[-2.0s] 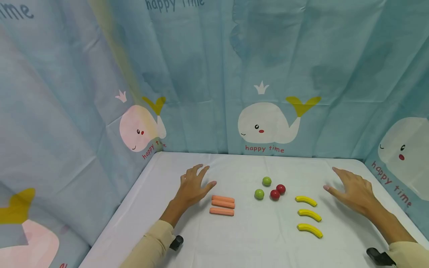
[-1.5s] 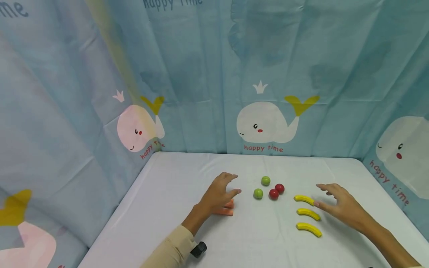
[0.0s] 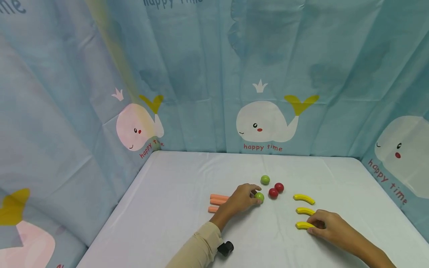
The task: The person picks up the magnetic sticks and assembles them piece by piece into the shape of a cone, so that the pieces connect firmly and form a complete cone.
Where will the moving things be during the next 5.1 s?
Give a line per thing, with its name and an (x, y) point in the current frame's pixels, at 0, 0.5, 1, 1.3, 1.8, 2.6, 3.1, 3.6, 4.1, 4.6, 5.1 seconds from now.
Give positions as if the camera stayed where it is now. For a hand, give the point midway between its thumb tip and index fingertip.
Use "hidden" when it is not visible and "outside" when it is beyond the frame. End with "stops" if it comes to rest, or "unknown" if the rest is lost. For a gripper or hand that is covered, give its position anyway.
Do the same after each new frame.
green magnetic ball: (259, 198) (265, 209) (267, 218) (268, 218) (268, 218) (269, 218) (273, 220) (275, 222) (277, 225) stops
yellow curved magnetic stick: (308, 226) (304, 220) (290, 217) (284, 218) (284, 221) (282, 232) (276, 237) (277, 236) (274, 236) stops
left hand: (258, 199) (263, 212) (267, 221) (268, 221) (269, 221) (268, 219) (271, 221) (274, 235) (271, 235) (268, 238) (268, 239)
right hand: (305, 232) (300, 224) (286, 222) (281, 224) (280, 227) (279, 233) (278, 236) (290, 218) (302, 213) stops

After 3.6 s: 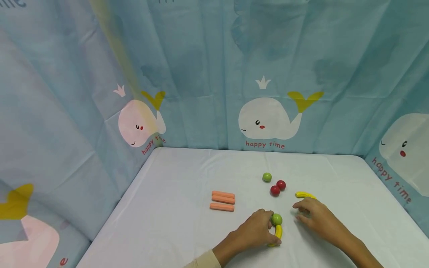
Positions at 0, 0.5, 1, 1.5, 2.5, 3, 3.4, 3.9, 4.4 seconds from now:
green magnetic ball: (276, 220) (279, 223) (281, 224) (282, 225) (284, 229) (285, 231) (285, 230) (284, 230) (289, 227)
yellow curved magnetic stick: (309, 209) (309, 209) (309, 212) (310, 211) (295, 213) (292, 216) (290, 216) (287, 213) (281, 210)
left hand: (276, 233) (273, 232) (270, 236) (269, 236) (268, 237) (268, 237) (268, 237) (269, 238) (269, 227)
right hand: (292, 216) (303, 211) (305, 213) (306, 212) (290, 209) (286, 214) (285, 214) (281, 219) (279, 218)

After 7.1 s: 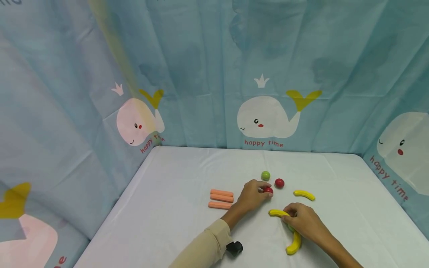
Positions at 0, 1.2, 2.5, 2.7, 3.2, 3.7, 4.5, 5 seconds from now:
green magnetic ball: (292, 226) (289, 226) (289, 227) (288, 227) (287, 230) (284, 233) (269, 230) (264, 227)
yellow curved magnetic stick: (296, 244) (288, 242) (282, 243) (282, 241) (279, 241) (271, 235) (261, 218) (256, 209)
yellow curved magnetic stick: (280, 213) (280, 209) (280, 211) (279, 211) (283, 214) (289, 220) (284, 230) (280, 233)
red magnetic ball: (268, 191) (264, 207) (268, 204) (268, 204) (270, 204) (278, 205) (287, 213) (286, 220)
left hand: (268, 193) (263, 209) (272, 220) (280, 238) (280, 245) (270, 238) (274, 234) (269, 236)
right hand: (279, 218) (279, 215) (279, 214) (280, 214) (276, 209) (275, 207) (283, 214) (288, 211)

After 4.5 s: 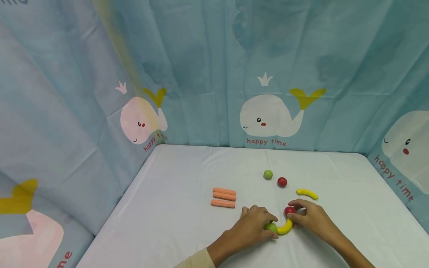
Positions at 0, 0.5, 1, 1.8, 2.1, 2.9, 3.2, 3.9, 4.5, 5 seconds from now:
yellow curved magnetic stick: (264, 217) (258, 207) (258, 207) (256, 207) (257, 207) (256, 209) (255, 209) (255, 209) (254, 208) (258, 217)
red magnetic ball: (290, 212) (289, 219) (289, 219) (290, 219) (290, 219) (290, 219) (291, 219) (293, 221) (293, 220) (293, 216)
yellow curved magnetic stick: (308, 193) (308, 193) (306, 192) (306, 198) (303, 200) (295, 204) (294, 203) (291, 204) (286, 204) (283, 204)
left hand: (276, 232) (271, 235) (271, 235) (283, 229) (285, 230) (286, 229) (286, 228) (288, 229) (284, 226) (260, 200)
right hand: (285, 213) (290, 210) (304, 193) (304, 201) (301, 202) (292, 204) (291, 203) (288, 206) (283, 209) (284, 214)

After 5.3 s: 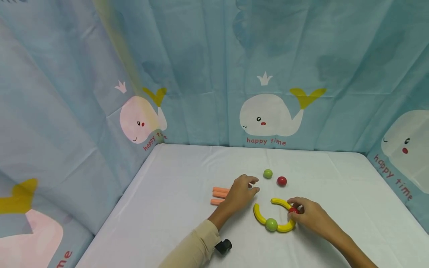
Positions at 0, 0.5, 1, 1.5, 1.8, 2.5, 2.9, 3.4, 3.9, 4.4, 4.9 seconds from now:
green magnetic ball: (267, 173) (268, 173) (267, 176) (263, 179) (265, 184) (266, 196) stops
left hand: (256, 187) (265, 175) (267, 177) (263, 179) (264, 184) (265, 197) (266, 200) (266, 202) (256, 211) (256, 211) (258, 208)

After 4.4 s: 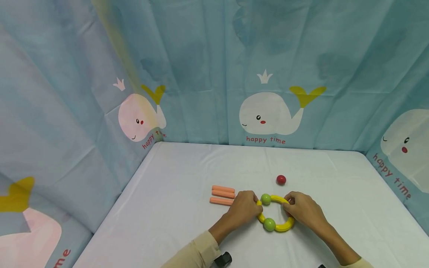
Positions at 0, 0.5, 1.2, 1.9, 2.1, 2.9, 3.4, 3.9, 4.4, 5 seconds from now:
green magnetic ball: (269, 225) (268, 225) (268, 224) (267, 223) (265, 222) (261, 219) (258, 217) (256, 213) stops
yellow curved magnetic stick: (261, 213) (262, 212) (260, 211) (259, 209) (259, 208) (258, 205) (257, 204) (257, 200) stops
yellow curved magnetic stick: (286, 226) (285, 226) (285, 227) (284, 227) (283, 226) (277, 226) (274, 226) (271, 223) stops
orange straight magnetic stick: (222, 201) (222, 201) (222, 201) (225, 202) (225, 202) (226, 198) (238, 187) (258, 181) (267, 183) (267, 183)
left hand: (256, 210) (258, 207) (242, 202) (219, 205) (219, 205) (222, 200) (235, 189) (256, 186) (266, 185) (261, 186)
right hand: (282, 207) (282, 207) (282, 209) (283, 214) (283, 215) (284, 219) (282, 220) (279, 220) stops

